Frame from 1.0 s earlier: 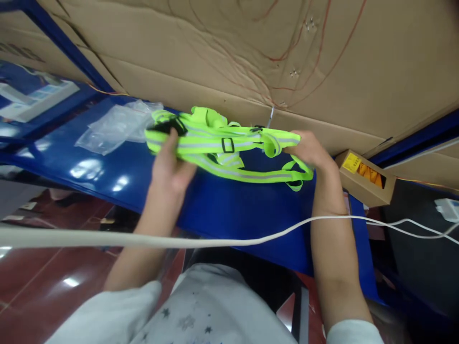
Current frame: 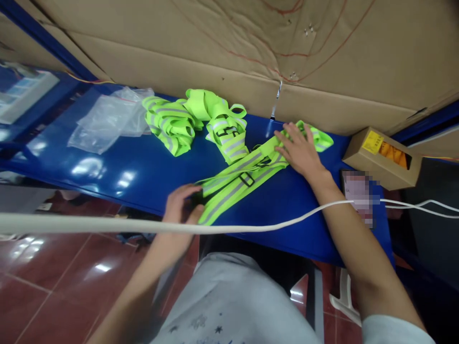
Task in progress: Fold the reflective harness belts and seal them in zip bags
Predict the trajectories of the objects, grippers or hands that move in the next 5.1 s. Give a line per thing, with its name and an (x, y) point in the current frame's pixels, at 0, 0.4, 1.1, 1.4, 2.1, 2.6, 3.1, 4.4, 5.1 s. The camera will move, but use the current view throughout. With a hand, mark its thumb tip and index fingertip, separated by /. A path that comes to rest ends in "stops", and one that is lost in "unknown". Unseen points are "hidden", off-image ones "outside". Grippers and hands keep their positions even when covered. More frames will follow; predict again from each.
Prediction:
neon green reflective harness belt: (251, 174) (259, 176) (246, 177) (243, 178) (248, 176) (263, 179) (272, 174) stops
left hand: (201, 208)/(199, 191) (219, 238)/(222, 225) (190, 224)/(198, 208) (185, 225)/(193, 208) (188, 223)/(200, 211) (233, 243)/(240, 231) (247, 245)/(248, 230) (249, 235)/(248, 220) (257, 208)/(249, 207)
right hand: (277, 148)/(274, 134) (308, 136)/(314, 124) (305, 147)/(301, 130) (307, 144)/(309, 140) (320, 127)/(317, 118) (267, 168)/(260, 153) (256, 258)/(250, 233) (261, 239)/(263, 225) (276, 217)/(273, 208)

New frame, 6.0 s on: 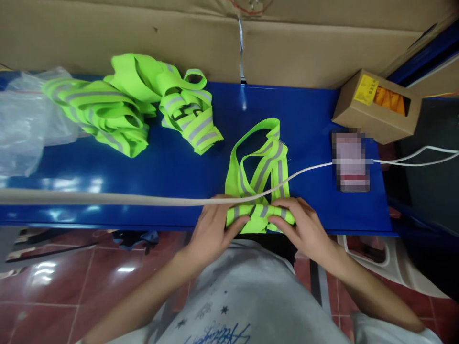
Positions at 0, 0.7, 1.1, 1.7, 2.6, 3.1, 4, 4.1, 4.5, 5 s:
neon green reflective harness belt: (258, 183) (255, 203) (249, 200) (251, 206) (252, 202) (256, 197) (263, 167) (266, 161) (268, 164) (281, 171)
clear plastic zip bag: (20, 132) (20, 132) (20, 132) (20, 132) (20, 132) (20, 132) (48, 95) (143, 132) (195, 187) (230, 174)
left hand: (247, 216)/(241, 204) (246, 229)/(237, 216) (247, 226)/(238, 207) (245, 209)/(236, 196) (258, 210)/(243, 196) (277, 230)/(263, 168) (53, 167)/(43, 153) (125, 184)/(118, 170) (238, 197)/(217, 197) (270, 189)/(268, 188)
right hand: (271, 218)/(271, 207) (271, 233)/(270, 218) (263, 225)/(265, 212) (267, 210)/(270, 197) (264, 198)/(247, 185) (256, 199)/(247, 187) (273, 171)/(267, 159) (275, 167)/(270, 155) (275, 168)/(272, 157) (279, 189)/(283, 159)

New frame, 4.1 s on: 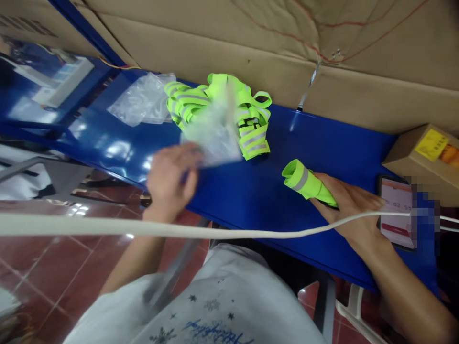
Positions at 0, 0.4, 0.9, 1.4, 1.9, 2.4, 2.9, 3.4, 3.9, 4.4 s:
neon green reflective harness belt: (306, 183) (307, 187) (324, 198) (327, 194) (311, 190) (306, 184) (314, 183) (307, 193) (303, 205) (308, 201)
clear plastic zip bag: (213, 132) (235, 187) (270, 185) (288, 178) (304, 158) (304, 159) (300, 148) (296, 192) (296, 207) (304, 202)
left hand: (191, 167)/(192, 155) (271, 208)/(251, 201) (303, 211)/(300, 209) (311, 197)/(297, 195) (295, 174)/(292, 175) (296, 170)/(298, 170) (307, 196)/(331, 175) (295, 208)/(296, 187) (301, 219)/(297, 201) (322, 202)/(311, 191)
right hand: (313, 192)/(313, 179) (313, 193)/(314, 181) (316, 214)/(331, 187) (316, 216)/(326, 185) (324, 199)/(313, 185) (327, 193)/(312, 179) (307, 189)/(316, 175) (302, 207)/(319, 187) (304, 202)/(322, 192) (345, 176)/(324, 168)

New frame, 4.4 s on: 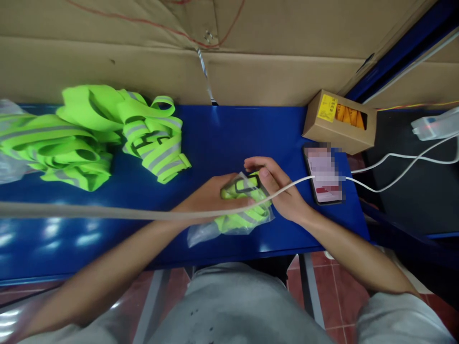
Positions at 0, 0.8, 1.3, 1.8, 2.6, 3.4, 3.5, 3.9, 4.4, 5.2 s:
neon green reflective harness belt: (242, 204) (236, 195) (231, 213) (223, 187) (241, 152) (238, 144) (239, 144) (242, 150) stops
clear plastic zip bag: (233, 210) (235, 201) (233, 210) (227, 188) (241, 155) (239, 147) (239, 148) (240, 154) stops
left hand: (255, 199)/(249, 188) (248, 172)/(245, 168) (251, 176)/(246, 174) (243, 212)/(242, 212) (227, 182)/(240, 179) (228, 185)/(229, 178) (231, 183)/(227, 176) (216, 167)/(207, 154) (204, 168)/(213, 151) (221, 178)/(227, 176)
right hand: (260, 169)/(247, 163) (252, 183)/(246, 157) (248, 202)/(243, 172) (264, 186)/(259, 190) (268, 174)/(268, 176) (264, 176)/(264, 176) (258, 182)/(259, 179) (246, 193)/(248, 193) (249, 187)/(255, 189) (252, 187)/(252, 187)

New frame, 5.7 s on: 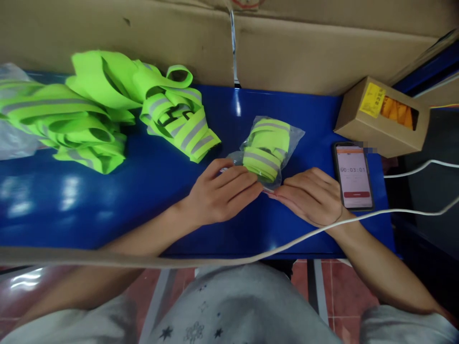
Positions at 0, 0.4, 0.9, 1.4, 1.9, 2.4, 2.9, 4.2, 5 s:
neon green reflective harness belt: (267, 150) (266, 150) (267, 150) (267, 150) (266, 150) (267, 150) (268, 154) (277, 155) (274, 153)
clear plastic zip bag: (265, 153) (265, 153) (266, 152) (265, 153) (265, 153) (266, 153) (268, 156) (275, 159) (274, 156)
left hand: (254, 187)/(261, 192) (257, 190)/(261, 192) (258, 194)/(264, 196) (257, 192)/(263, 195) (258, 189)/(261, 189) (255, 184)/(255, 185) (258, 190)/(258, 191) (249, 182)/(243, 170) (250, 181)/(251, 177)
right hand: (274, 193)/(277, 194) (277, 191)/(275, 194) (271, 196)/(279, 205) (274, 194)/(272, 195) (272, 194)/(270, 193) (274, 194)/(272, 195) (271, 194)/(271, 195) (278, 193)/(280, 195) (282, 187)/(286, 187)

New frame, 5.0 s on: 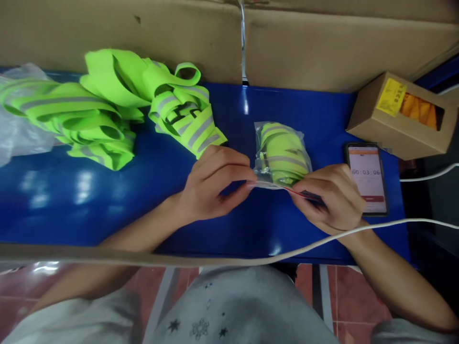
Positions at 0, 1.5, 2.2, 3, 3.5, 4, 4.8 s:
neon green reflective harness belt: (283, 154) (280, 158) (281, 161) (281, 156) (284, 156) (278, 154) (278, 138)
clear plastic zip bag: (282, 157) (280, 161) (280, 163) (281, 160) (283, 160) (277, 156) (277, 141)
left hand: (257, 182)/(257, 178) (262, 191)/(261, 193) (266, 200)/(267, 201) (245, 179)/(254, 180) (252, 185)/(255, 187) (252, 180)/(256, 185) (245, 169)/(253, 166)
right hand: (290, 188)/(294, 190) (281, 195)/(281, 198) (284, 202)/(278, 205) (289, 199)/(287, 201) (291, 195)/(284, 196) (285, 196)/(281, 194) (300, 176)/(285, 175)

